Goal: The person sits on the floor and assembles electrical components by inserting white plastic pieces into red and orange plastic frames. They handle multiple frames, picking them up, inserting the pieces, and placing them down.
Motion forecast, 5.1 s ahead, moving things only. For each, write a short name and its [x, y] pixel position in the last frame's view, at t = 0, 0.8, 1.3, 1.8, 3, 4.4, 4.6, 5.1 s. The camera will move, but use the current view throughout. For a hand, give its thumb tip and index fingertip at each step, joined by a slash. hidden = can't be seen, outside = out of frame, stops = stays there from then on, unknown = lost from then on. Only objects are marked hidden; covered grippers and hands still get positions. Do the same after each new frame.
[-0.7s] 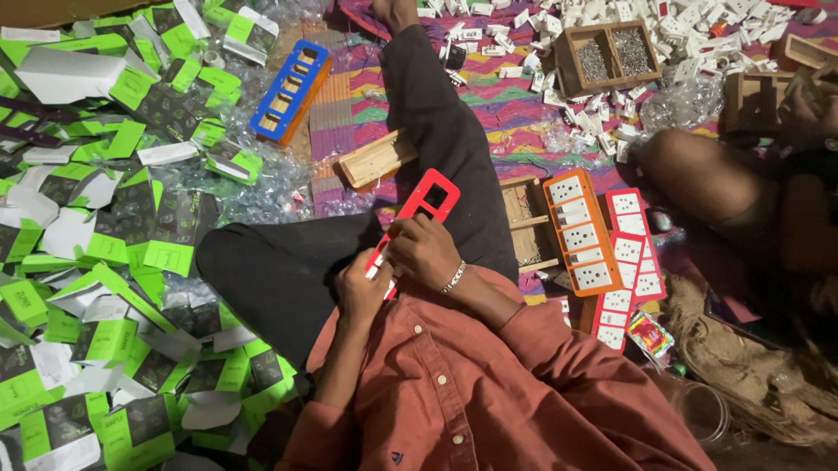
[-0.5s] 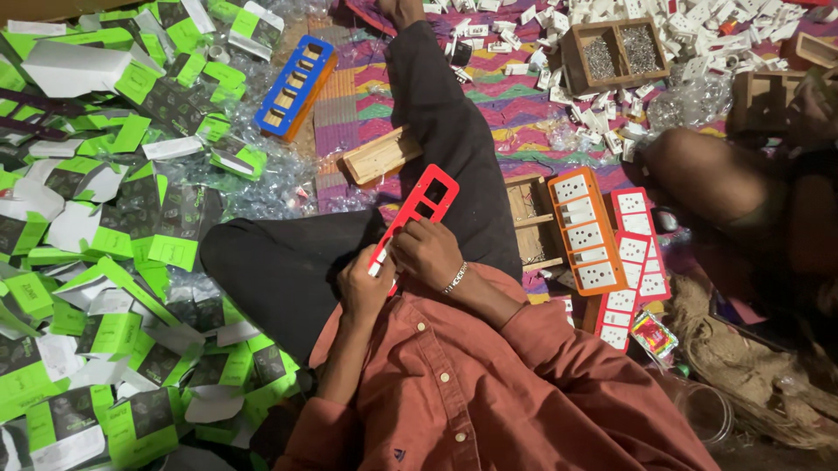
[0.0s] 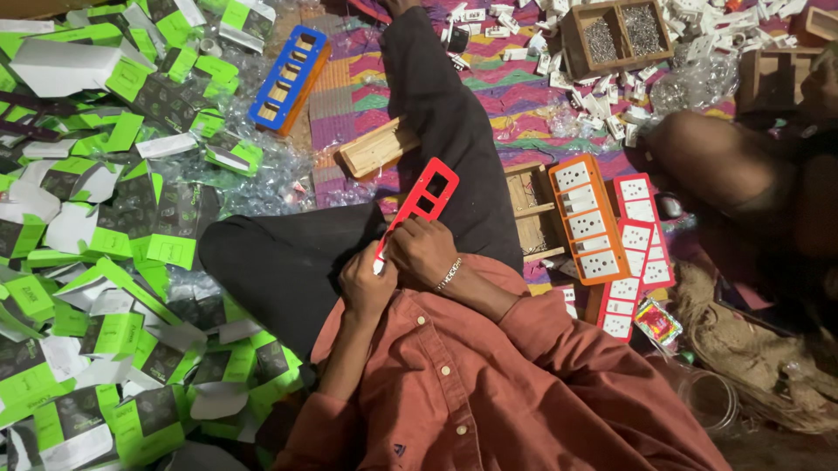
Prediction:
left hand: [386, 254]/[377, 240] [388, 251]/[379, 243] [389, 248]/[381, 249] [392, 251]/[379, 243] [395, 251]/[380, 237] [401, 264]/[382, 235] stops

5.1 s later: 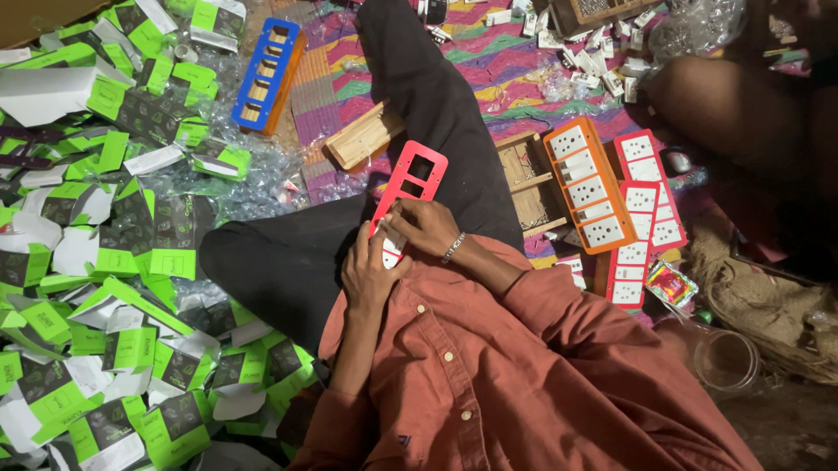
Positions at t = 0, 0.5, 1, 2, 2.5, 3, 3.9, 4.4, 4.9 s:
red switchboard frame with white inserts: [406, 204] [404, 203] [403, 203] [354, 194] [304, 202] [304, 200] [302, 200] [303, 201] [311, 200]
left hand: [405, 254]/[382, 228] [403, 253]/[379, 229] [410, 259]/[380, 226] [361, 239]/[356, 214] [308, 250]/[332, 215] [312, 245]/[335, 217] [309, 244]/[331, 218] [311, 244]/[331, 218] [317, 239]/[336, 215]
right hand: [388, 217]/[394, 216] [387, 219]/[392, 216] [387, 218]/[391, 214] [413, 192]/[417, 177] [446, 178]/[448, 175] [531, 210]/[535, 206] [539, 197]/[537, 194] [526, 206]/[546, 216] [530, 212]/[533, 210]

